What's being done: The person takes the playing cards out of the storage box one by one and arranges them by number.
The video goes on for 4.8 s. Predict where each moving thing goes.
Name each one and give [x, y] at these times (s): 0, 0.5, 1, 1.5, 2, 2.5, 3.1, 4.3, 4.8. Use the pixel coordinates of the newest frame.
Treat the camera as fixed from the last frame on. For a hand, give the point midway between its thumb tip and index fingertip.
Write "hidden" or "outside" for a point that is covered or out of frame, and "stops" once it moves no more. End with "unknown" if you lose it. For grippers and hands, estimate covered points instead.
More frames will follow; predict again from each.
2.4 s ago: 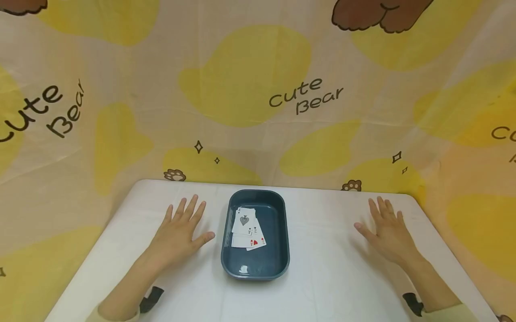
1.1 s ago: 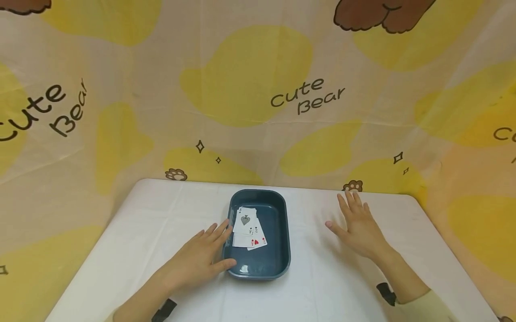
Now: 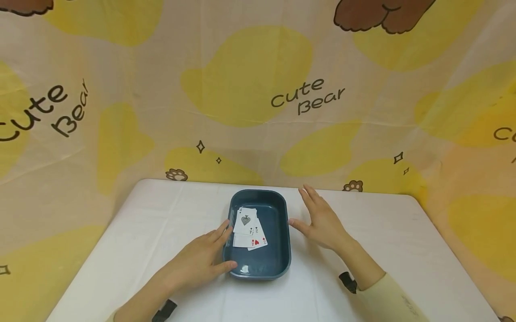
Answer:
right hand: [292, 205] [273, 205] [252, 212] [239, 211] [238, 212] [239, 220] [240, 224] [237, 228] [236, 230]

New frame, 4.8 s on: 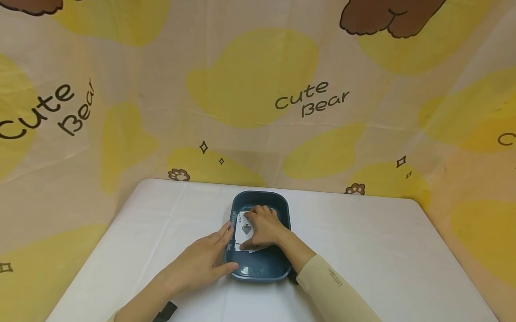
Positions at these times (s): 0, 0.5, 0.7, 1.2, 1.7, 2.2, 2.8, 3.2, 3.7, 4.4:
ace of spades playing card: [246, 229] [246, 226] [246, 224] [249, 220] [259, 218] [270, 213] [290, 211] [302, 213] [309, 216] [308, 220]
right hand: [238, 231] [238, 227] [237, 226] [240, 222] [250, 219] [261, 215] [282, 213] [294, 215] [300, 218] [300, 222]

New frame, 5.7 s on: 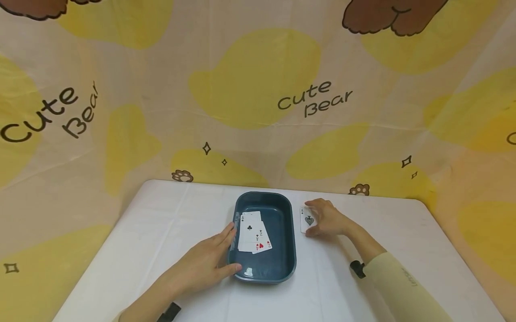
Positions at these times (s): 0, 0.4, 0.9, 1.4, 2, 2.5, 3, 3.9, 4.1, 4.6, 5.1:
ace of clubs playing card: [250, 227] [250, 227] [250, 227] [250, 227] [250, 227] [250, 227] [250, 227] [250, 228] [251, 226] [252, 221] [257, 218]
right hand: [303, 218] [301, 210] [295, 205] [277, 209] [255, 218] [247, 224] [244, 230] [244, 230] [244, 229] [246, 225] [250, 221]

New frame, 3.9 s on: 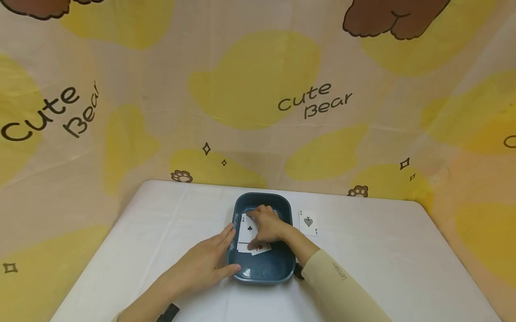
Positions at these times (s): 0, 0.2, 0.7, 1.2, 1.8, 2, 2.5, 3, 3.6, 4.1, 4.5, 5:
ace of clubs playing card: [250, 228] [250, 227] [251, 222] [257, 219] [270, 215] [275, 214] [289, 213] [302, 214] [316, 215] [325, 217] [331, 220] [330, 224]
right hand: [243, 231] [243, 230] [245, 226] [250, 222] [263, 218] [269, 217] [283, 216] [296, 217] [311, 218] [321, 220] [325, 222] [325, 227]

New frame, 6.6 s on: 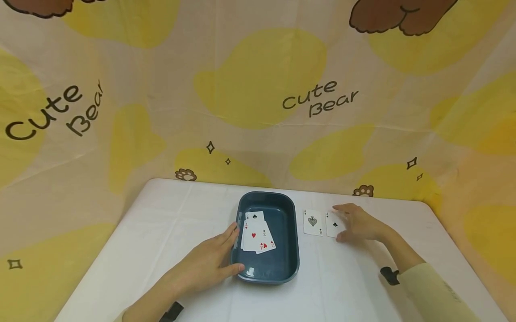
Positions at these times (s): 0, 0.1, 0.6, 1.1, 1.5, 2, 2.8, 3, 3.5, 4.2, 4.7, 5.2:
right hand: [332, 224] [332, 222] [330, 213] [321, 213] [306, 213] [288, 214] [255, 224] [250, 227] [247, 234] [247, 236] stops

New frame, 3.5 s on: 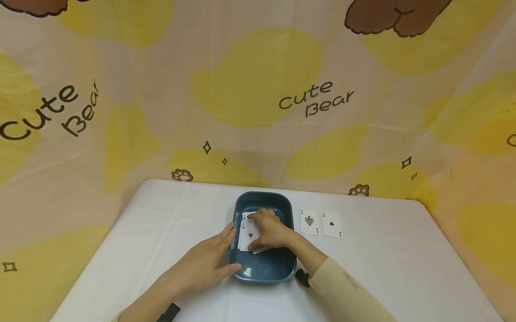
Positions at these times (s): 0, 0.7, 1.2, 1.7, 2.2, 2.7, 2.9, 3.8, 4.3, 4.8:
ace of hearts playing card: [251, 235] [250, 235] [250, 235] [249, 236] [249, 236] [248, 231] [250, 230] [270, 223] [284, 219] [300, 219]
right hand: [244, 234] [244, 236] [244, 235] [243, 239] [243, 238] [242, 232] [244, 232] [264, 224] [278, 221] [293, 221]

